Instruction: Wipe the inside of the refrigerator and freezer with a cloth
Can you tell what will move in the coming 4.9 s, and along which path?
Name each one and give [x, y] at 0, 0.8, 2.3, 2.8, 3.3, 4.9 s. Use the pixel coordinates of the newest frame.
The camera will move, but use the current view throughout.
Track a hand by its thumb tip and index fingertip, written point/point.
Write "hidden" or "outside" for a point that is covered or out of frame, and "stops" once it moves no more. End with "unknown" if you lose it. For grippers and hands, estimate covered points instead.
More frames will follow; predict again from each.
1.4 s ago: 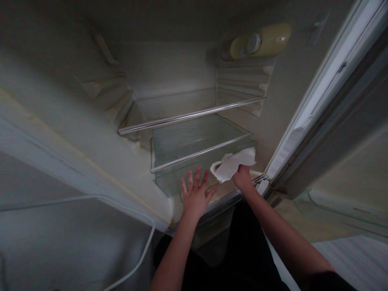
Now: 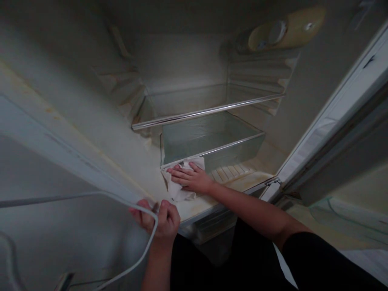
white cleaning cloth: [182, 180] [250, 155] [256, 174] [183, 205] [232, 179] [196, 219]
left hand: [168, 205]/[165, 203] [169, 205]/[169, 201] [174, 205]/[167, 200] [172, 203]/[169, 200] [171, 208]/[169, 203] [170, 220]/[146, 210]
right hand: [184, 185]/[169, 177] [239, 164]/[249, 151] [244, 181]/[252, 180] [180, 228]/[180, 206] [231, 184]/[235, 172] [205, 224]/[196, 214]

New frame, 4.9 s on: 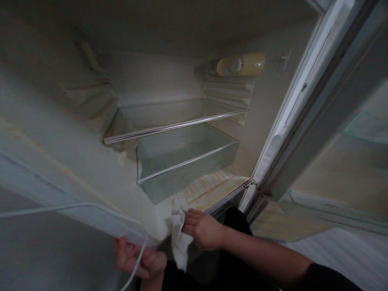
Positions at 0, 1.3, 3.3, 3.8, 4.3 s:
white cleaning cloth: [180, 234] [260, 157] [260, 256] [369, 263] outside
refrigerator door with clear shelves: [346, 158] [346, 158] [346, 158] [346, 158] outside
left hand: [150, 241]/[120, 235] [159, 225]/[145, 226] [328, 278]/[329, 265] outside [326, 207]/[303, 199]
right hand: [190, 238]/[180, 229] [255, 160]/[247, 161] unknown

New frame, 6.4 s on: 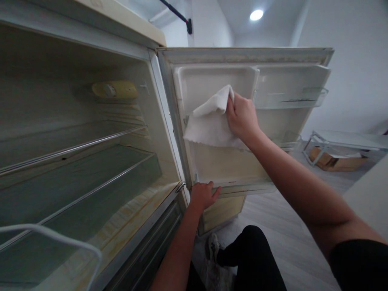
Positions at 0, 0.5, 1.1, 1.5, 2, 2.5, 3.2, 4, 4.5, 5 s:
white cleaning cloth: [212, 121] [192, 134] [217, 139] [197, 137] [216, 134] [209, 128] [213, 127] [238, 79] [204, 100] [212, 101]
right hand: [223, 99]/[223, 106] [175, 122]/[188, 124] [211, 140]/[221, 133] [180, 138]/[190, 130] [213, 129]/[228, 129] [198, 133]/[200, 124] [222, 128]/[221, 122] [230, 89]/[232, 83] [202, 115]/[189, 94] [218, 114]/[202, 102]

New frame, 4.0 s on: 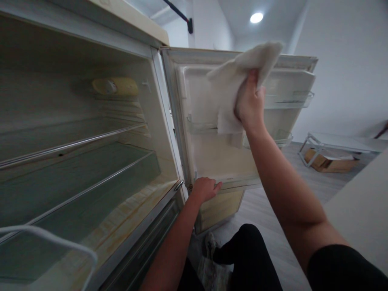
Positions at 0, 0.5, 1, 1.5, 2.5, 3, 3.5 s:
white cleaning cloth: [238, 81] [205, 100] [212, 101] [205, 101] [237, 100] [296, 80] [271, 84]
right hand: [230, 89]/[232, 84] [202, 114]/[190, 94] [218, 113]/[203, 101] [201, 121]/[187, 94] [236, 109]/[231, 100] [287, 88]/[283, 78] [257, 86]/[255, 88]

